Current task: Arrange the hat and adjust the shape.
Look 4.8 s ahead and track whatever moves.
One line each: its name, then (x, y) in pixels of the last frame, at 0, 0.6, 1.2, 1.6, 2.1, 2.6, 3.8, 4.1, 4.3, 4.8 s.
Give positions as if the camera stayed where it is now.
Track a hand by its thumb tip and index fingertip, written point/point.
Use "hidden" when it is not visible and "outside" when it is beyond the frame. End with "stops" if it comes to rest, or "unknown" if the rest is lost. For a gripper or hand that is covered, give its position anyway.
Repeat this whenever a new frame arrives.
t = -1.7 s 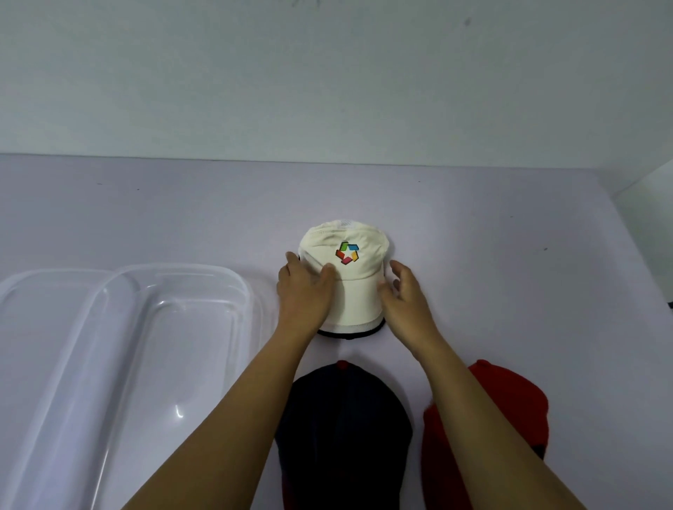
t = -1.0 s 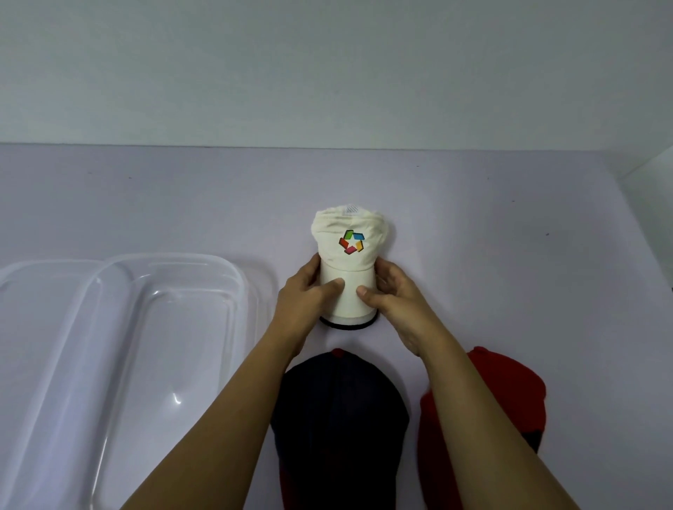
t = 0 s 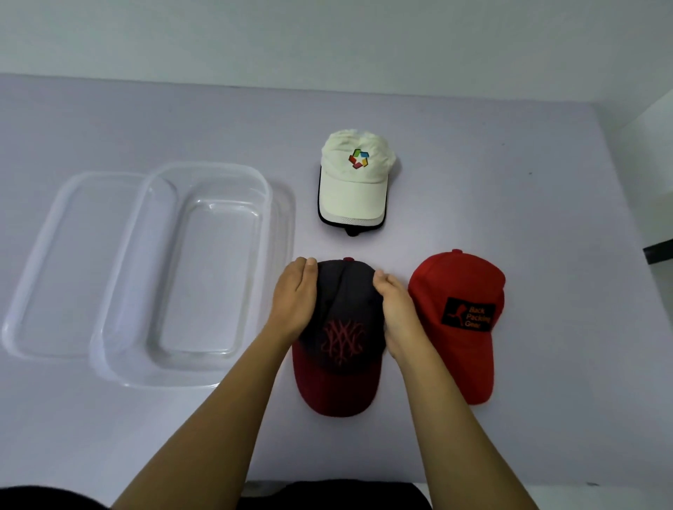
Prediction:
navy cap with maroon brim: (340, 334) (340, 334) (337, 335) (333, 330) (334, 324) stops
left hand: (310, 257)/(309, 282) (306, 262)/(309, 278) (305, 265)/(303, 276) (295, 258)/(304, 275) (311, 225)/(317, 249) (434, 263)/(431, 278) (431, 251)/(430, 277) (439, 241)/(435, 264) (400, 184)/(401, 180) (332, 144)/(326, 123)
right hand: (371, 271)/(357, 282) (361, 258)/(351, 278) (362, 257)/(354, 285) (368, 254)/(358, 278) (407, 236)/(400, 218) (518, 269)/(495, 269) (509, 256)/(498, 285) (496, 257)/(490, 277) (535, 228)/(529, 238) (395, 154)/(401, 136)

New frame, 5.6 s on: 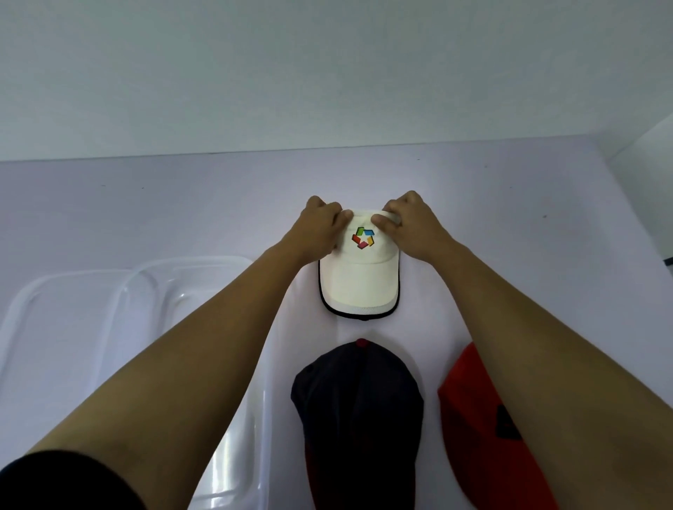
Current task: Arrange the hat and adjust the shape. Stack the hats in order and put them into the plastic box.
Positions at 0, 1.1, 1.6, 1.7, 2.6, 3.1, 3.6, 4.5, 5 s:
navy cap with maroon brim: (360, 426) (360, 426) (360, 426) (360, 426) (380, 462) outside (179, 433) (189, 438) (189, 435)
left hand: (348, 209)/(340, 223) (347, 270)/(326, 276) (346, 435)/(327, 392) (337, 496)/(314, 459) outside/(379, 480) outside outside/(153, 465) (165, 468)/(165, 394) (301, 436)/(275, 361)
right hand: (374, 215)/(382, 212) (374, 278)/(374, 282) (414, 470)/(430, 428) (421, 502)/(439, 450) (380, 436)/(386, 406) outside/(309, 419) (155, 398)/(225, 339) (176, 410)/(211, 343) (383, 399)/(405, 342)

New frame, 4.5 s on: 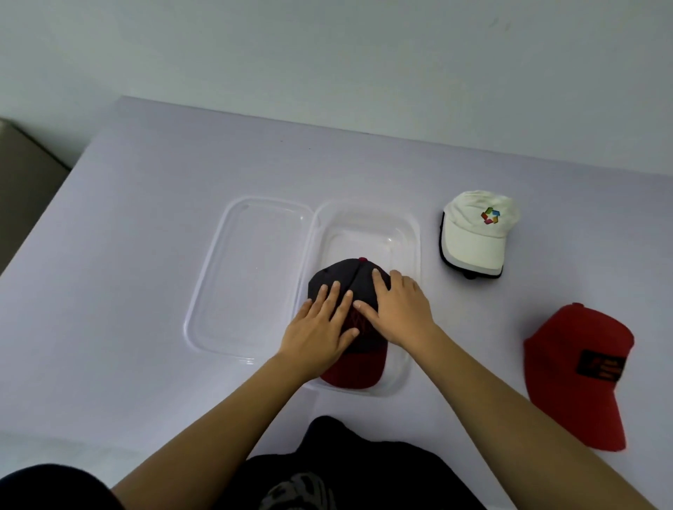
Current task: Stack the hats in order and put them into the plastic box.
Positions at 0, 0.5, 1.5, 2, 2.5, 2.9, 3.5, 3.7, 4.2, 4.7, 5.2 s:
navy cap with maroon brim: (353, 321) (353, 319) (353, 319) (353, 319) (347, 320) (349, 321) (343, 325) (347, 326) (351, 323) (353, 326) (363, 333)
red cap with black patch: (582, 371) (582, 371) (590, 378) (480, 253) (354, 186) (343, 161) (365, 246) (367, 249) (370, 246) (370, 247) (398, 236)
left hand: (357, 326)/(349, 285) (478, 309)/(462, 265) (603, 359)/(589, 350) (482, 229)/(487, 222) (343, 165)/(352, 158) (332, 155)/(338, 147) (346, 253)/(353, 260) (349, 262)/(346, 273) (351, 245)/(355, 250) (360, 273)/(361, 246) (377, 209)/(363, 178)
right hand: (356, 296)/(377, 262) (521, 309)/(541, 277) (603, 382)/(624, 352) (465, 305)/(506, 255) (341, 299)/(395, 254) (353, 302)/(360, 265) (352, 324)/(354, 290) (359, 320)/(373, 293) (368, 295)/(384, 274) (358, 307)/(385, 263) (422, 268)/(443, 248)

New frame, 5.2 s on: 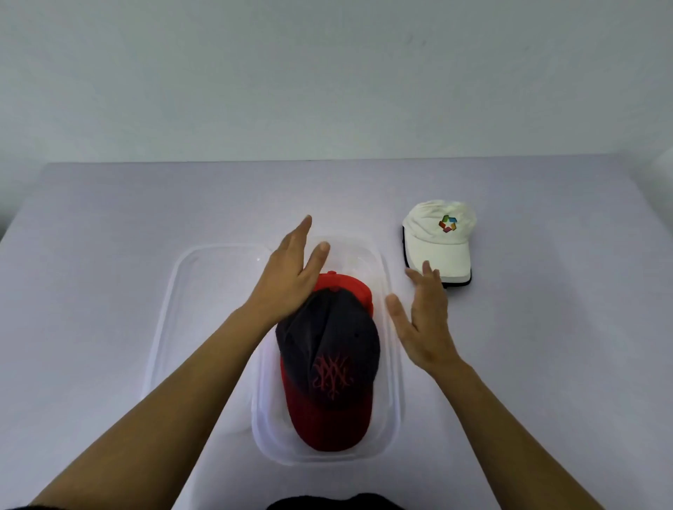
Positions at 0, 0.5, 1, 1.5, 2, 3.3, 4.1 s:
white cap with colorful star logo: (439, 242) (439, 242) (442, 251) (405, 194) (311, 177) (333, 250) (333, 258)
red cap with black patch: (345, 286) (345, 286) (345, 286) (345, 286) (314, 284) (319, 293) (319, 293)
left hand: (326, 243)/(308, 212) (428, 218)/(400, 190) (436, 226)/(419, 214) (409, 196)/(385, 186) (309, 188)/(291, 153) (324, 272)/(300, 216) (308, 265)/(312, 247)
right hand: (386, 295)/(405, 267) (459, 271)/(472, 289) (443, 274)/(449, 271) (415, 224)/(429, 210) (311, 303)/(349, 266) (348, 264)/(362, 222) (353, 259)/(369, 251)

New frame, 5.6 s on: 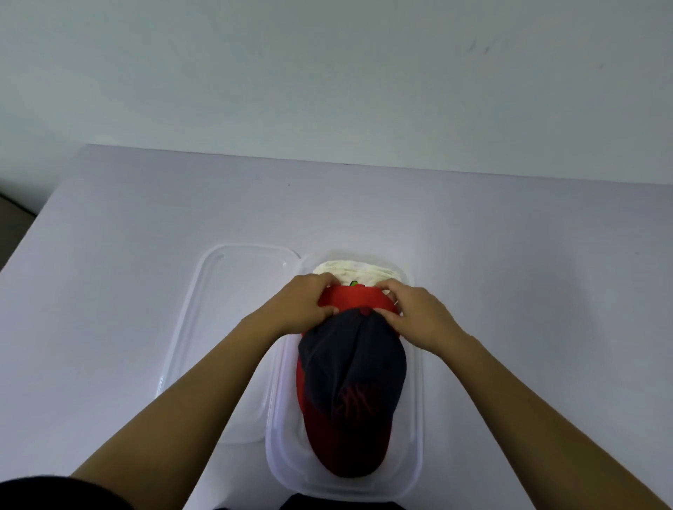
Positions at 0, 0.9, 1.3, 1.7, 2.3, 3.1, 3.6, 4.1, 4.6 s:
white cap with colorful star logo: (355, 273) (355, 273) (355, 273) (355, 273) (355, 273) (355, 273) (355, 273) (415, 188) (419, 153)
navy cap with maroon brim: (351, 389) (333, 380) (335, 386) (350, 388) (350, 388) (350, 388) (350, 388) (401, 281) (410, 231)
red cap with black patch: (356, 298) (347, 303) (347, 303) (347, 303) (347, 303) (347, 303) (347, 303) (408, 206) (416, 167)
clear plastic box: (347, 376) (347, 376) (347, 376) (347, 376) (347, 376) (347, 376) (351, 370) (402, 270) (410, 223)
clear plastic lid: (226, 336) (225, 353) (166, 371) (231, 459) (348, 403) (347, 382) (347, 388) (418, 265) (431, 203)
left hand: (337, 307)/(341, 281) (214, 339)/(161, 343) (168, 307)/(147, 296) (237, 301)/(209, 244) (304, 342)/(279, 307) (308, 343)/(291, 310) (310, 428)/(282, 389) (366, 300)/(346, 279) (377, 250)/(359, 240)
right hand: (371, 308)/(371, 285) (309, 389)/(338, 315) (308, 388)/(343, 312) (384, 328)/(413, 281) (398, 364)/(422, 337) (395, 364)/(424, 341) (388, 451)/(408, 420) (435, 325)/(442, 312) (441, 264)/(443, 258)

